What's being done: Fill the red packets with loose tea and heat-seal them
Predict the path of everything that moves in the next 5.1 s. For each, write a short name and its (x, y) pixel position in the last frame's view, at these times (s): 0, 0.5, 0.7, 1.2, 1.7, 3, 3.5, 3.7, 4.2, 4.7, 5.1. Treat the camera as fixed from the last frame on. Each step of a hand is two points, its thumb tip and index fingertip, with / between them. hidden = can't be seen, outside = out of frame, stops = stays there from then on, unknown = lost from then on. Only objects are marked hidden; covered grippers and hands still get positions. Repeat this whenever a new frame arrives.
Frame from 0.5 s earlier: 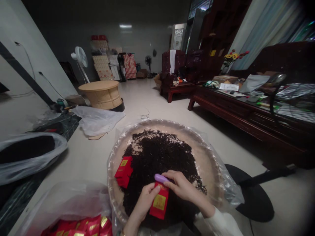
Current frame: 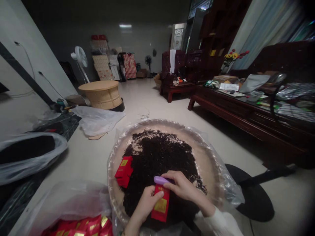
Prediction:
red tea packet: (160, 203) (159, 199) (159, 200) (158, 202) (158, 209) (130, 186) hidden hidden hidden hidden hidden
purple heat sealer: (164, 182) (161, 182) (161, 182) (160, 183) (163, 185) (188, 176) stops
red tea packet: (124, 167) (124, 167) (124, 167) (124, 167) (124, 167) (124, 167) (125, 165) (126, 165) (127, 165) (150, 180) (157, 188)
left hand: (164, 191)/(164, 193) (160, 181)/(160, 178) (160, 181)/(160, 179) (159, 182)/(160, 181) (167, 192)/(162, 182) unknown
right hand: (163, 184)/(158, 181) (160, 184)/(157, 184) (160, 185)/(157, 184) (159, 185)/(157, 186) (161, 188)/(156, 178) (152, 175)/(147, 171) (163, 184)/(158, 180) (160, 186)/(156, 183) (159, 189)/(156, 185) (160, 178)/(157, 176) (164, 180)/(159, 168)

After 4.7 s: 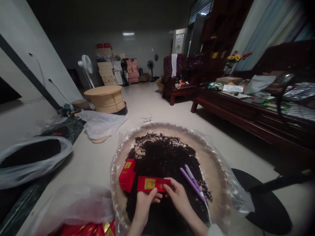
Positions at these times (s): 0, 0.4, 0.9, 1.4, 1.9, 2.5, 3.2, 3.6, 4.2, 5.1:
red tea packet: (153, 185) (160, 193) (161, 194) (163, 196) (165, 199) (166, 203) (165, 201) (166, 202) (140, 193) (144, 191)
left hand: (154, 185)/(153, 184) (160, 188)/(164, 192) (162, 188)/(164, 187) (162, 191)/(167, 191) (164, 194)/(171, 194) (162, 196)/(166, 201) (162, 207)/(165, 191) (157, 207)/(162, 193) (141, 196)/(138, 186) (145, 194)/(142, 184)
right hand: (163, 182)/(160, 180) (167, 185)/(161, 172) (170, 182)/(164, 178) (168, 187)/(166, 191) (164, 196)/(168, 203) (163, 212)/(162, 215) (166, 196)/(158, 208) (166, 199)/(156, 204) (163, 208)/(157, 181) (156, 184)/(157, 185)

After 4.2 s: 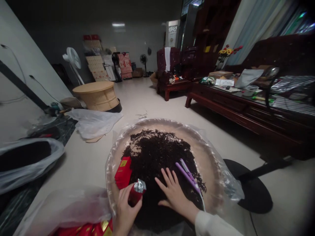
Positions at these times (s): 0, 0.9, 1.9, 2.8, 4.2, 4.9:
red tea packet: (136, 193) (140, 190) (154, 182) (146, 186) (137, 186) (148, 182)
left hand: (138, 194)/(135, 185) (142, 192)/(139, 182) (154, 185)/(154, 173) (149, 186)/(144, 177) (141, 185)/(134, 177) (150, 182)/(145, 171)
right hand: (160, 203)/(154, 178) (152, 182)/(153, 182) (174, 156)/(157, 158) (178, 149)/(180, 146) (134, 177)/(131, 169) (163, 150)/(159, 153)

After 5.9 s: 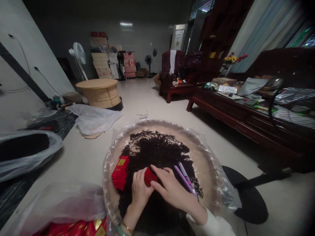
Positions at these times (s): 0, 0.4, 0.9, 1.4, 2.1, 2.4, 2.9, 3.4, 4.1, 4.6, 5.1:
purple heat sealer: (185, 179) (185, 179) (185, 179) (185, 179) (185, 179) (185, 179) (185, 179) (185, 179) (184, 172) (160, 184) (159, 185)
red tea packet: (150, 177) (150, 180) (154, 183) (155, 184) (156, 191) (155, 196) (155, 195) (159, 209) (154, 200) (156, 205) (156, 205)
left hand: (151, 179)/(147, 169) (152, 180)/(149, 170) (148, 193)/(147, 178) (149, 195)/(151, 176) (157, 200)/(152, 180) (160, 196)/(156, 189) (158, 189)/(159, 184) (169, 207)/(165, 197) (163, 193)/(162, 188) (167, 199)/(162, 200) (156, 184)/(159, 180)
right hand: (152, 182)/(148, 167) (152, 190)/(145, 170) (159, 176)/(157, 163) (159, 173)/(158, 158) (152, 177)/(155, 182) (152, 178)/(156, 183) (158, 178)/(163, 185) (148, 188)/(157, 191) (180, 173)/(180, 163) (160, 189)/(155, 185) (159, 190)/(151, 181)

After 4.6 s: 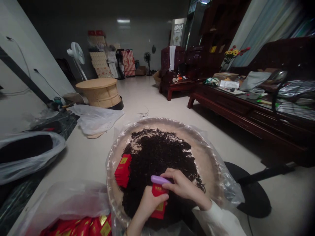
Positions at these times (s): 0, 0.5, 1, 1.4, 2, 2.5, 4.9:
purple heat sealer: (162, 181) (161, 182) (161, 182) (168, 175) (164, 180) (165, 177) (185, 174)
red tea packet: (158, 201) (158, 201) (158, 202) (156, 198) (156, 201) (155, 196) (148, 200)
left hand: (169, 195)/(165, 196) (159, 180)/(161, 177) (159, 181)/(161, 177) (165, 188)/(163, 187) stops
right hand: (163, 185)/(157, 181) (162, 186)/(153, 178) (161, 186)/(153, 179) (166, 182)/(162, 173) (162, 183)/(159, 180) (164, 180)/(161, 175) (159, 186)/(159, 181)

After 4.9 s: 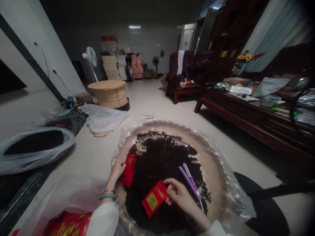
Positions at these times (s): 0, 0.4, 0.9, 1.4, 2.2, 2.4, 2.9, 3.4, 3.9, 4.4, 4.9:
red tea packet: (155, 199) (156, 206) stops
red tea packet: hidden (143, 173) (161, 196) (164, 197) (165, 194) (163, 203) (167, 195) (165, 194) (141, 186) (139, 183) (140, 182)
right hand: (164, 189)/(163, 184) (158, 198)/(156, 188) (166, 183)/(161, 169) (171, 180)/(167, 171) (169, 192)/(168, 198) (169, 200)/(167, 206) (165, 191)/(163, 202) (163, 192)/(156, 196) (155, 191)/(155, 160) (141, 188)/(144, 178) (141, 177)/(144, 176)

